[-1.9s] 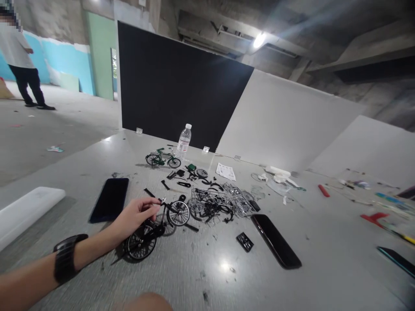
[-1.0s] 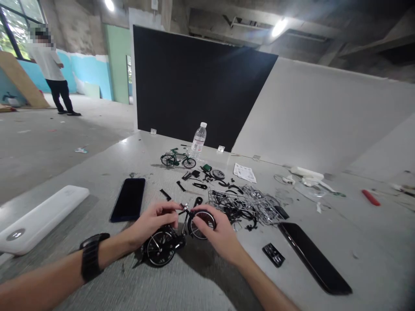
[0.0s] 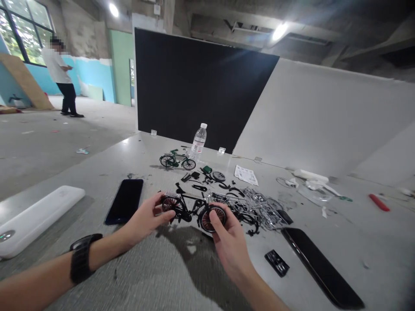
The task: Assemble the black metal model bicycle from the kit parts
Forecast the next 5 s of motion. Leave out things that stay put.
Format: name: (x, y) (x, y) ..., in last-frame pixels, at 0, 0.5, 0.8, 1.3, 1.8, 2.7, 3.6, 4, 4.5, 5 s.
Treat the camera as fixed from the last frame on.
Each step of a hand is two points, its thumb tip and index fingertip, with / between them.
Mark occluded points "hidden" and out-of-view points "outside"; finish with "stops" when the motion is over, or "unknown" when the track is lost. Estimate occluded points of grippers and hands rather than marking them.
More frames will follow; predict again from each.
black model bicycle: (192, 210) (183, 217) (183, 218) (185, 217) (185, 217) (181, 216) (180, 218) (177, 212) stops
left hand: (176, 210)/(174, 201) (170, 199)/(169, 200) (167, 195)/(169, 198) (163, 195)/(165, 189) (177, 216)/(183, 198) (177, 217)/(181, 199) (176, 219)/(184, 204) (172, 225)/(181, 221) (174, 232)/(182, 232) (175, 232)/(181, 231)
right hand: (212, 210)/(210, 208) (193, 225)/(194, 219) (192, 226)/(193, 220) (218, 207)/(212, 203) (208, 228)/(204, 227) (205, 225)/(203, 226) (208, 223)/(204, 209) (223, 216)/(215, 211) (229, 228)/(227, 222) (237, 225)/(235, 222)

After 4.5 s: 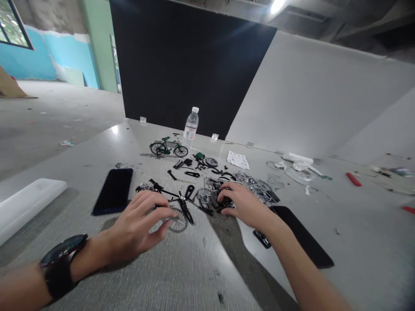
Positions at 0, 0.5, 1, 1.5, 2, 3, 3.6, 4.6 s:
left hand: (165, 217)/(173, 217) (166, 217)/(173, 216) (166, 219)/(173, 218) (167, 220)/(173, 220) (169, 228)/(175, 231) (173, 239)/(174, 243) stops
right hand: (221, 210)/(219, 204) (229, 207)/(227, 204) (225, 196)/(223, 200) (223, 198)/(220, 198) (198, 202)/(194, 196) (195, 206)/(190, 197) (206, 194)/(204, 189) (189, 170)/(182, 166)

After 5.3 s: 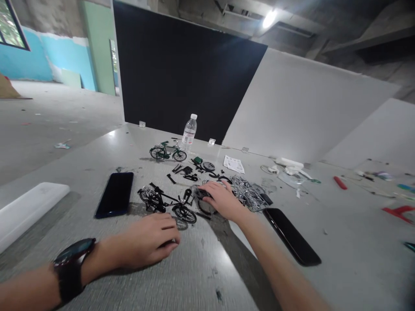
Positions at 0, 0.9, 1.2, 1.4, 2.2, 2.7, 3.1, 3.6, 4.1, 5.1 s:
right hand: (204, 196)/(197, 191) (227, 198)/(220, 188) (224, 193)/(218, 189) (226, 188)/(219, 186) (232, 190)/(226, 192) (251, 209)/(245, 204) (243, 204)/(239, 204) (229, 190)/(226, 186) (235, 182)/(235, 186) (218, 191)/(218, 187)

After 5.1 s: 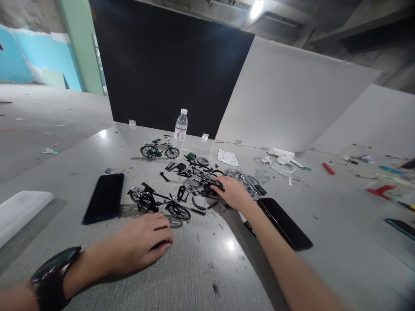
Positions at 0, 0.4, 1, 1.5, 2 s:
left hand: (168, 242)/(168, 249) (168, 243)/(169, 249) (168, 243)/(169, 249) (169, 242)/(169, 249) (162, 229)/(170, 225)
right hand: (212, 185)/(212, 181) (219, 177)/(216, 175) (235, 173)/(231, 171) (225, 181)/(224, 179) (209, 184)/(204, 185)

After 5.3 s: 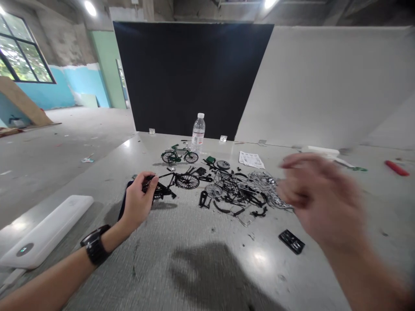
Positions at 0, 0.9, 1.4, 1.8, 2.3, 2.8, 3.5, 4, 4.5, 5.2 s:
black model bicycle: (166, 183) (171, 190) (173, 192) (172, 191) (172, 192) (172, 193) (172, 192) (172, 193) (172, 192) (170, 189)
bent silver wire part: (245, 220) (245, 220) (245, 220) (245, 220) (245, 220) (247, 219) (245, 213) (242, 220) (232, 223) (226, 220)
left hand: (157, 176)/(155, 178) (161, 182)/(159, 183) (162, 183)/(160, 184) (162, 183)/(159, 185) (162, 184)/(159, 184) (162, 184)/(159, 185) (162, 184)/(159, 185) (162, 184)/(160, 185) (162, 185)/(159, 185) (159, 181)/(157, 182)
right hand: (287, 164)/(267, 165) (253, 191)/(255, 189) (258, 191)/(259, 187) (264, 196)/(264, 199) (263, 207)/(262, 208) (250, 226)/(250, 224) (255, 224)/(255, 224) (248, 225)/(251, 231) (242, 230)/(244, 237) (230, 219)/(233, 222)

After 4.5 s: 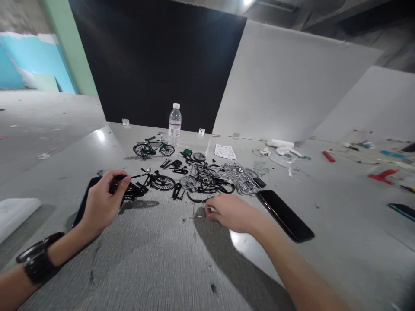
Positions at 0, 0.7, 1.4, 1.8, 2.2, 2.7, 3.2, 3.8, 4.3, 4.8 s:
black model bicycle: (141, 185) (138, 182) (146, 183) (151, 195) (152, 203) (153, 205) (155, 209) (155, 212) stops
left hand: (129, 177)/(127, 178) (125, 173)/(125, 175) (128, 177)/(129, 179) (139, 190)/(140, 190) (142, 195)/(144, 195) (144, 198)/(147, 197) (145, 201)/(146, 200) (145, 202)/(146, 204) stops
right hand: (211, 215)/(212, 221) (201, 207)/(203, 209) (191, 165)/(190, 167) (179, 158)/(184, 157) (174, 169)/(176, 165) (206, 154)/(203, 159) (221, 174)/(223, 174) (228, 180)/(227, 177) (229, 173)/(227, 174) (229, 169)/(227, 171)

